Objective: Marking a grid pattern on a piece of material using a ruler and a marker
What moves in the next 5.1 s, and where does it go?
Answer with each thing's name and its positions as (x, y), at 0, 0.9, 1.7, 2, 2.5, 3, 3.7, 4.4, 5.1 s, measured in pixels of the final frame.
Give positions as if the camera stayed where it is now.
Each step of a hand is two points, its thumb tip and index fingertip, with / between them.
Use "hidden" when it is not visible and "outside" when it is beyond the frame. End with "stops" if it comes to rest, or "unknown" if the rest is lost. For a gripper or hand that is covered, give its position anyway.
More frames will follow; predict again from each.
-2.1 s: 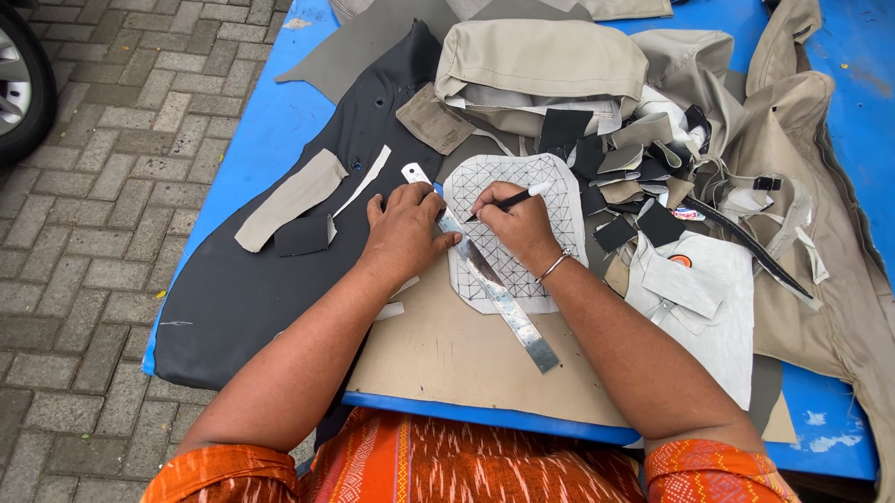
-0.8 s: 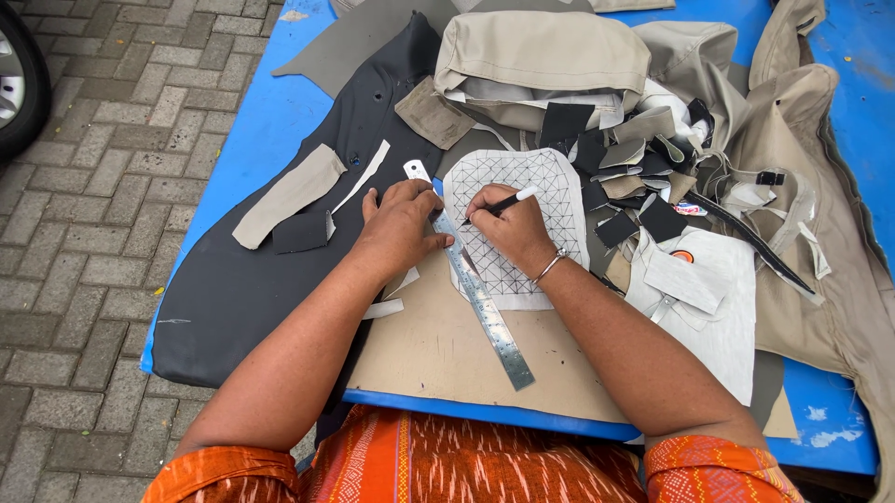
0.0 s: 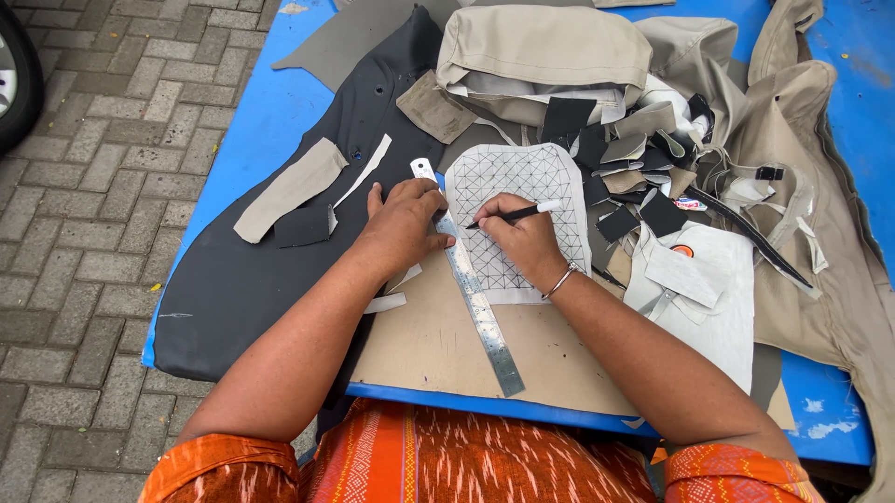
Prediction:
steel ruler: (467, 277) (460, 281) (453, 283) (452, 284) (452, 284) (452, 285) (452, 285) (451, 284) (445, 278)
black marker with white cap: (515, 215) (511, 228) (511, 232) (502, 242) (503, 243) (509, 238) (495, 255) (496, 251) (591, 218)
left hand: (447, 242)/(446, 211) (444, 245)/(444, 211) (440, 248)/(443, 215) (439, 247)/(444, 217) (440, 247)/(443, 217) (439, 247)/(444, 217) (440, 248)/(443, 217) (438, 247)/(443, 217) (450, 239)/(440, 184)
right hand: (483, 219)/(477, 217) (478, 230)/(476, 232) (478, 237)/(476, 242) (471, 248)/(470, 254) (475, 251)/(473, 260) (480, 245)/(479, 254) (467, 264)/(470, 276) (473, 259)/(474, 270) (576, 208)/(572, 188)

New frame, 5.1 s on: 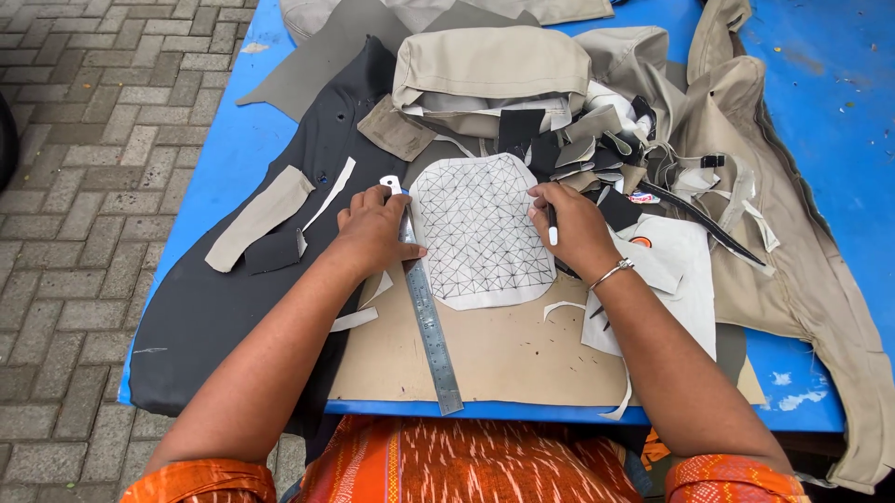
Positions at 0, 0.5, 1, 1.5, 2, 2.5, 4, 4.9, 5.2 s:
steel ruler: (420, 292) (413, 305) (413, 305) (411, 309) (412, 297) (414, 286) (417, 292) (432, 288) (467, 296)
black marker with white cap: (551, 221) (547, 224) (542, 232) (446, 414) (441, 397) (464, 414) (452, 424) (448, 342) (491, 330)
white grid-marked fabric piece: (481, 231) (476, 241) (474, 242) (467, 230) (427, 205) (406, 192) (417, 209) stops
left hand: (419, 253)/(406, 201) (443, 221)/(434, 176) (449, 206)/(441, 193) (449, 180)/(440, 159) (357, 199)/(373, 156) (362, 230)/(349, 191) (361, 240)/(358, 196) (380, 240)/(379, 189) (405, 251)/(405, 216)
right hand: (535, 212)/(530, 194) (529, 225)/(526, 194) (525, 223)/(519, 201) (442, 419)/(403, 414) (453, 400)/(415, 379) (455, 402)/(432, 379) (434, 416)/(422, 387) (464, 349)/(442, 312) (502, 339)/(480, 300)

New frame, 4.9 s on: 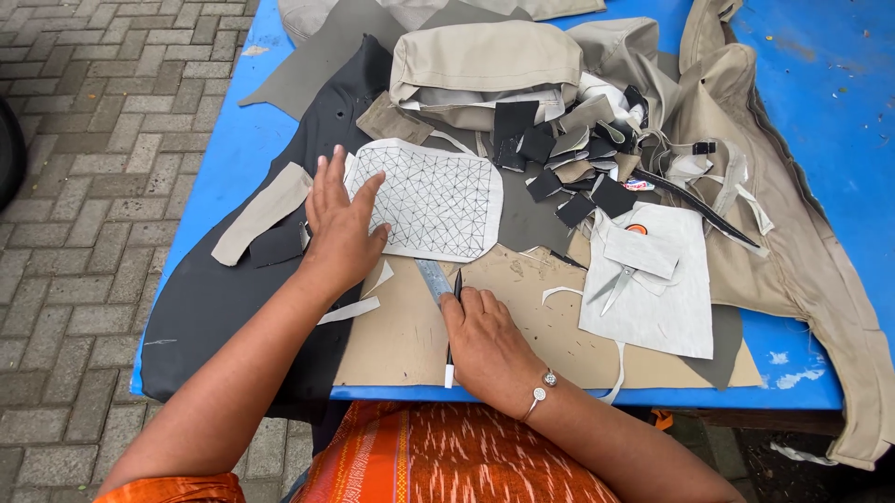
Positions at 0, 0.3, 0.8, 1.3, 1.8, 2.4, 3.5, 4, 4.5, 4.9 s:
steel ruler: (436, 279) (470, 287) (573, 349) (552, 273) (501, 263) (500, 288) (506, 290) stops
black marker with white cap: (453, 328) (495, 316) (685, 407) (675, 352) (580, 179) (553, 185) (542, 186) (540, 202) (544, 230) (549, 244)
white grid-marked fabric piece: (425, 200) (424, 202) (440, 219) (435, 221) stops
left hand: (384, 231)/(382, 181) (409, 242)/(408, 207) (402, 247)/(403, 208) (426, 217)/(412, 181) (511, 275)/(503, 224) (518, 267)/(507, 209) stops
right hand: (468, 335)/(446, 299) (506, 324)/(483, 287) (663, 395)/(630, 377) (644, 344)/(632, 320) (556, 177)/(545, 174) (531, 183)/(530, 180) (523, 185)/(523, 181) (521, 199)/(522, 197) (527, 234)/(523, 233) (530, 244)/(527, 243)

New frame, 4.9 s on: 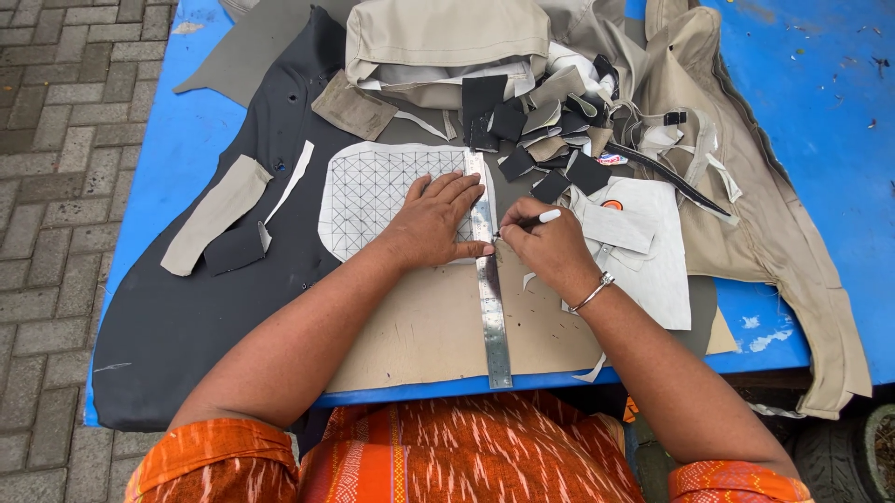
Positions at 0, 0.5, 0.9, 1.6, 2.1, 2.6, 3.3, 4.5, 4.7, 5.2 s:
steel ruler: (488, 267) (508, 241) (525, 199) (482, 201) (471, 218) (472, 211) (472, 208) (473, 197) stops
black marker with white cap: (529, 225) (517, 262) (544, 213) (504, 204) (498, 214) (522, 175) stops
left hand: (497, 248)/(481, 188) (467, 224)/(449, 178) (493, 236)/(486, 184) (452, 264)/(458, 252) (489, 264)/(464, 213) (494, 257)/(467, 206) (494, 263)/(465, 211) (493, 243)/(465, 197) stops
right hand: (509, 226)/(505, 225) (522, 268)/(522, 224) (538, 218)/(522, 180) (499, 214)/(480, 187) (489, 214)/(475, 192) (489, 183)/(486, 175) (484, 194)/(480, 187) (490, 185)/(483, 178) stops

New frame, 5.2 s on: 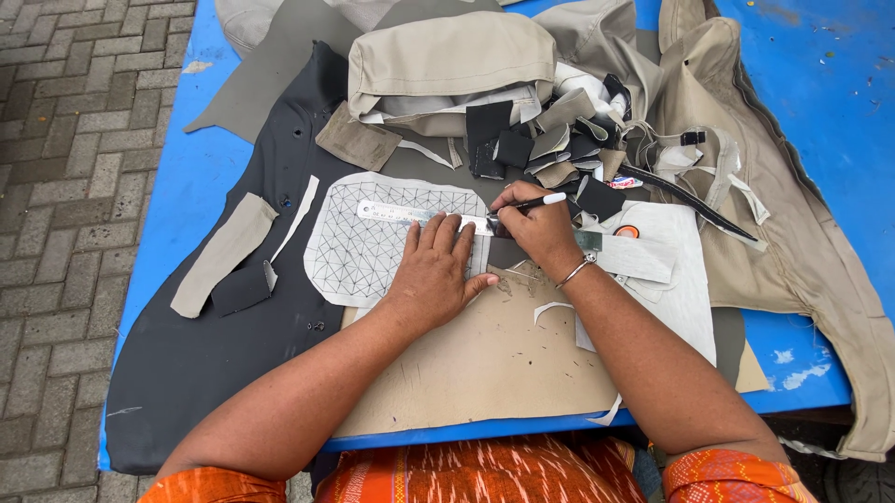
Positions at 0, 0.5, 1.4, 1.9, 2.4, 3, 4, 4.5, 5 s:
steel ruler: (478, 225) (479, 219) (477, 216) (474, 215) (484, 205) (479, 203) (458, 263) stops
black marker with white cap: (527, 204) (522, 198) (521, 195) (522, 213) (521, 223) (533, 228) (510, 221) (504, 229) (502, 234)
white grid-marked fabric piece: (397, 242) (397, 242) (397, 242) (395, 245) (395, 236) (381, 214) stops
left hand: (499, 277)/(470, 227) (496, 263)/(471, 218) (496, 264)/(470, 216) (469, 289)/(461, 227) (450, 292)/(446, 260) (454, 281)/(446, 238) (502, 339)/(467, 274) stops
right hand: (501, 210)/(493, 206) (497, 202)/(491, 192) (495, 205)/(487, 198) (502, 204)/(490, 192) (507, 220)/(494, 200) (510, 218)/(500, 201) (484, 227)/(471, 222) (477, 243)/(470, 238) (477, 245)/(470, 243)

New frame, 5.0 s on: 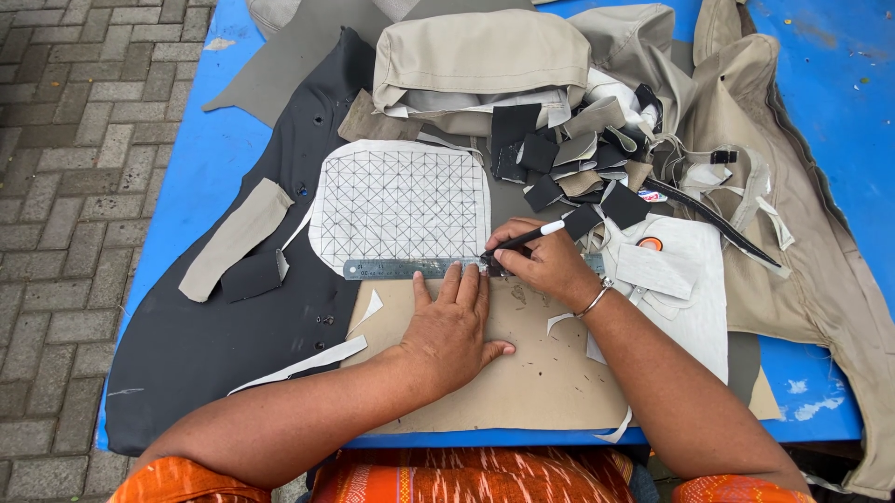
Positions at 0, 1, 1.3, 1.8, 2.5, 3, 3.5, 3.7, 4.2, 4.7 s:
steel ruler: (473, 267) (471, 252) (472, 251) (473, 241) (472, 239) (472, 226) (469, 217) (467, 225) (468, 227) (462, 246)
black marker with white cap: (523, 239) (521, 232) (539, 220) (526, 220) (530, 215) (528, 200) (524, 190) (524, 203) (530, 200) (529, 213)
left hand: (515, 350)/(483, 279) (513, 333)/(479, 264) (515, 328)/(479, 261) (513, 314)/(478, 249) (512, 311)/(478, 247) (500, 294)/(471, 234) (486, 305)/(476, 251) (486, 306)/(474, 256) (464, 274)/(467, 261) (505, 311)/(484, 255)
right hand: (496, 248)/(490, 246) (494, 237)/(487, 232) (508, 225)/(503, 222) (499, 223)/(492, 216) (504, 219)/(497, 213) (499, 204)/(490, 196) (494, 200)/(485, 192) (494, 209)/(487, 201) (500, 206)/(491, 198) (500, 220)/(490, 212)

